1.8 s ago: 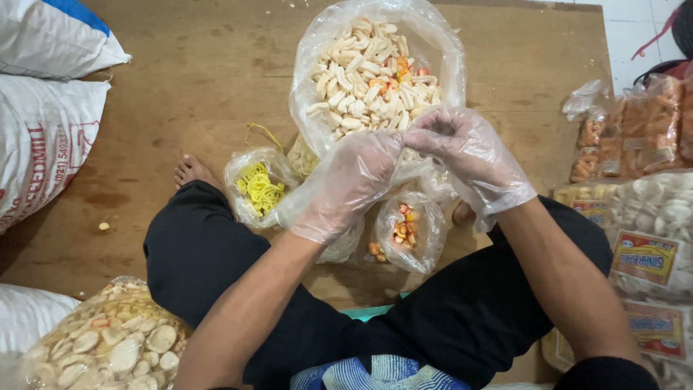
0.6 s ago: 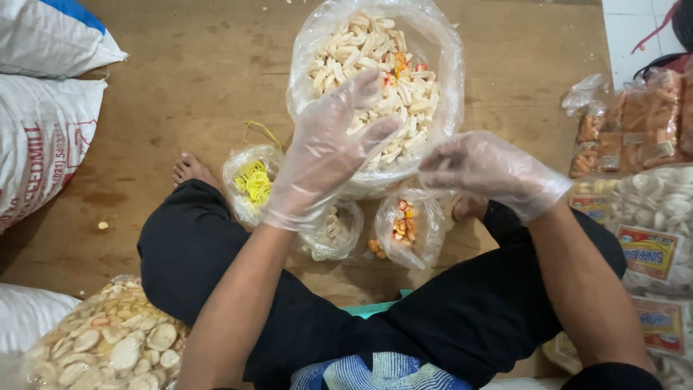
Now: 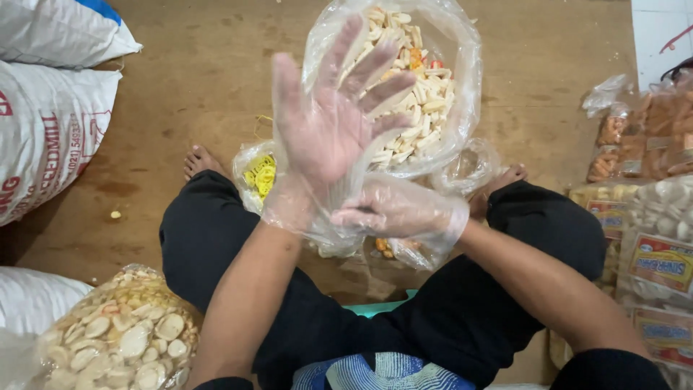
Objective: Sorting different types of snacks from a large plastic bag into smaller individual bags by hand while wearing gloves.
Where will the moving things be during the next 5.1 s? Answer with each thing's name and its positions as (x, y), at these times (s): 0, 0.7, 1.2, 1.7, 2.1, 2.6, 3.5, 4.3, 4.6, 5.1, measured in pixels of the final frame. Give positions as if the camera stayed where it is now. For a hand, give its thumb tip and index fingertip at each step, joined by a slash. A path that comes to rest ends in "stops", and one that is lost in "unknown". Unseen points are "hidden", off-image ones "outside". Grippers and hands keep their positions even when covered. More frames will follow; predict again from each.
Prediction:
red-orange snack piece: hidden (390, 74) (369, 98) (403, 115) (377, 104) (411, 110) hidden hidden hidden hidden
left hand: (282, 66)/(355, 28) (347, 112)/(329, 106) (386, 102)/(388, 102) (408, 107)/(411, 93) (398, 106)/(399, 89) (393, 102)/(406, 115) (381, 82)/(386, 91) (369, 138)/(366, 145) (368, 136)/(365, 140) (369, 136)/(364, 135)
right hand: (335, 220)/(370, 225) (390, 78)/(385, 83) (380, 109)/(376, 95) (390, 127)/(399, 108) (413, 115)/(423, 76) (404, 123)/(409, 102) (459, 157)/(456, 140) (415, 77)/(408, 72) (432, 74)/(435, 87) (430, 61)/(427, 76)

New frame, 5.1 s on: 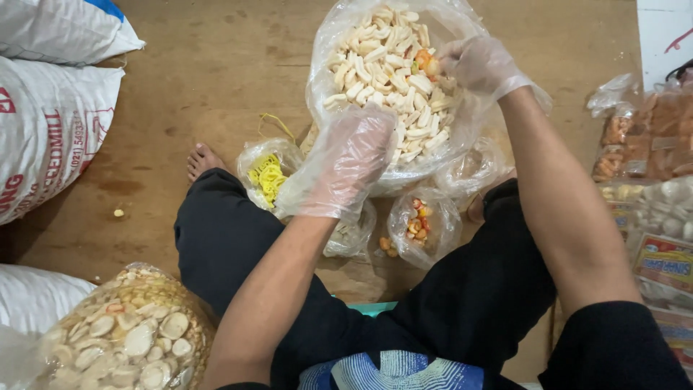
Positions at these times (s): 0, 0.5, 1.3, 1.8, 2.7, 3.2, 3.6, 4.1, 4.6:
pale yellow snack piece: (433, 67) (415, 70) (424, 108) (424, 116) (436, 112) (432, 116) (467, 155) hidden hidden
left hand: (382, 134)/(377, 133) (386, 135)/(378, 109) (430, 123)/(406, 120) (418, 103)/(403, 118) (423, 122)/(411, 134) (425, 128)/(403, 131) (413, 120)/(388, 113) (394, 137)/(373, 126) (386, 136)/(371, 127)
right hand: (443, 59)/(440, 74) (420, 73)/(422, 82) (432, 110)/(423, 111) (432, 117)/(418, 118) (443, 111)/(437, 101) (435, 119)/(432, 116) (510, 145)/(474, 147) (457, 148)/(459, 140) (426, 137)/(416, 126)

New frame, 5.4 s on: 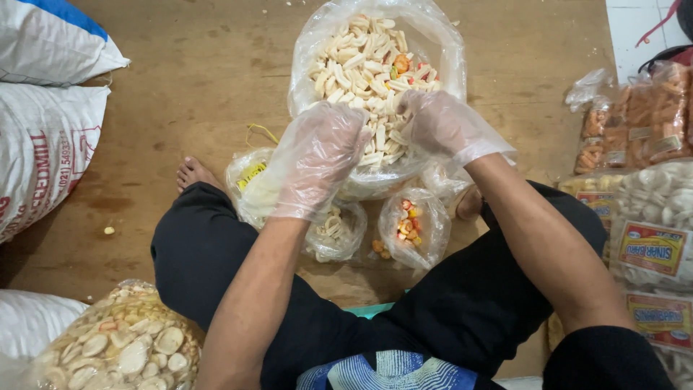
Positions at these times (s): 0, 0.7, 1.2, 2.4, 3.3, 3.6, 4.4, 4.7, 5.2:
cream cracker fragment: hidden (382, 112) hidden (344, 195) hidden hidden hidden hidden hidden
cream cracker fragment: hidden hidden hidden hidden (387, 137) (373, 159) hidden hidden hidden
left hand: (364, 135)/(350, 135) (369, 127)/(359, 130) (362, 160)/(342, 165) (340, 169)/(339, 160) (377, 145)/(361, 149) (365, 163)/(347, 170) (349, 175)/(341, 159) (363, 151)/(352, 144) (373, 137)/(378, 135)
right hand: (408, 135)/(402, 125) (382, 113)/(383, 112) (400, 146)/(397, 128) (423, 120)/(423, 122) (391, 146)/(389, 138) (406, 148)/(404, 129) (401, 121)/(405, 114) (407, 120)/(414, 111) (388, 128)/(392, 150)

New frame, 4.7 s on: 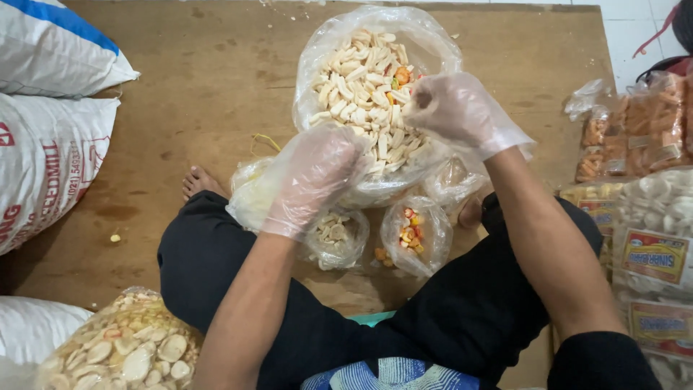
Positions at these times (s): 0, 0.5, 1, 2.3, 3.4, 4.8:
left hand: (363, 159)/(353, 151) (373, 145)/(378, 143) (355, 207)/(355, 207) (312, 236)/(305, 235) (313, 121)/(311, 134) outside
right hand: (406, 128)/(413, 119) (388, 136)/(392, 157) (431, 186)/(413, 179) (358, 252)/(364, 232) (674, 70)/(569, 124) (300, 169)/(291, 180)

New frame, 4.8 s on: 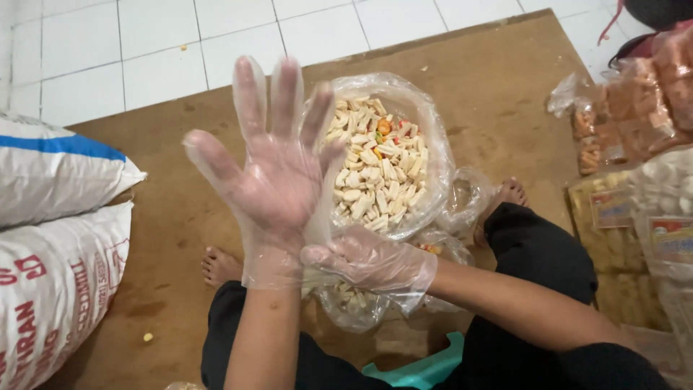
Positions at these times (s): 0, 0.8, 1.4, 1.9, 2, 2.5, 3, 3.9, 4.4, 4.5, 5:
round yellow snack piece: hidden (375, 150) (398, 168) hidden hidden hidden hidden hidden hidden hidden hidden
yellow-orange snack piece: hidden hidden hidden hidden hidden hidden hidden (369, 156) (375, 160) (376, 161) (382, 166)
left hand: (187, 143)/(245, 64) (339, 190)/(346, 189) (340, 198)/(335, 193) (338, 198)/(327, 193) (337, 192)/(327, 186) (352, 193)/(343, 191) (338, 185)/(336, 179) (405, 213)/(395, 218) (359, 196)/(359, 191) (356, 191)/(353, 187) (372, 189)/(364, 193)
right hand: (310, 253)/(304, 260) (377, 160)/(386, 165) (403, 133)/(421, 153) (433, 194)/(424, 186) (416, 176)/(407, 165) (373, 160)/(373, 161) (380, 157)/(378, 154) (399, 147)/(397, 144) (375, 154)/(378, 148) (385, 146)/(396, 140) (392, 169)/(397, 170)

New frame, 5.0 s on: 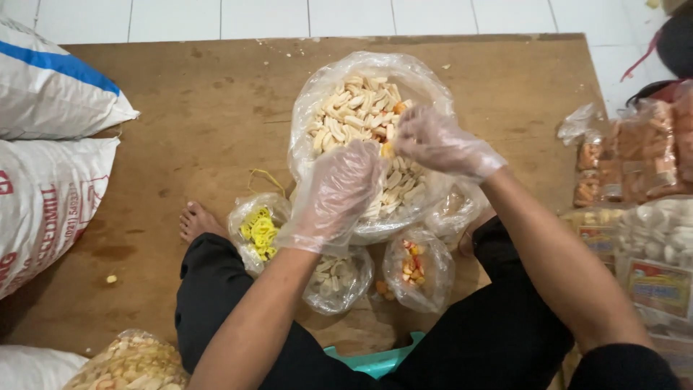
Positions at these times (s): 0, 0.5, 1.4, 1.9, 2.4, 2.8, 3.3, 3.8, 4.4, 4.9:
small red snack piece: hidden hidden hidden hidden (388, 132) (380, 138) (391, 156) (392, 151) (390, 154) (386, 154)
left hand: (372, 171)/(362, 174) (447, 241)/(420, 250) (373, 177)/(362, 175) (372, 178)/(361, 174) (378, 180)/(365, 180) (378, 175)/(362, 176) (374, 173)/(371, 173) (377, 171)/(372, 170) (376, 185)/(369, 183) (373, 179)/(367, 176)
right hand: (397, 154)/(400, 157) (438, 183)/(438, 187) (387, 150)/(397, 148) (397, 146)/(409, 145) (392, 144)/(402, 144) (383, 149)/(387, 142) (394, 161)/(393, 151) (400, 163)/(396, 157) (395, 166)/(398, 168) (429, 151)/(425, 130)

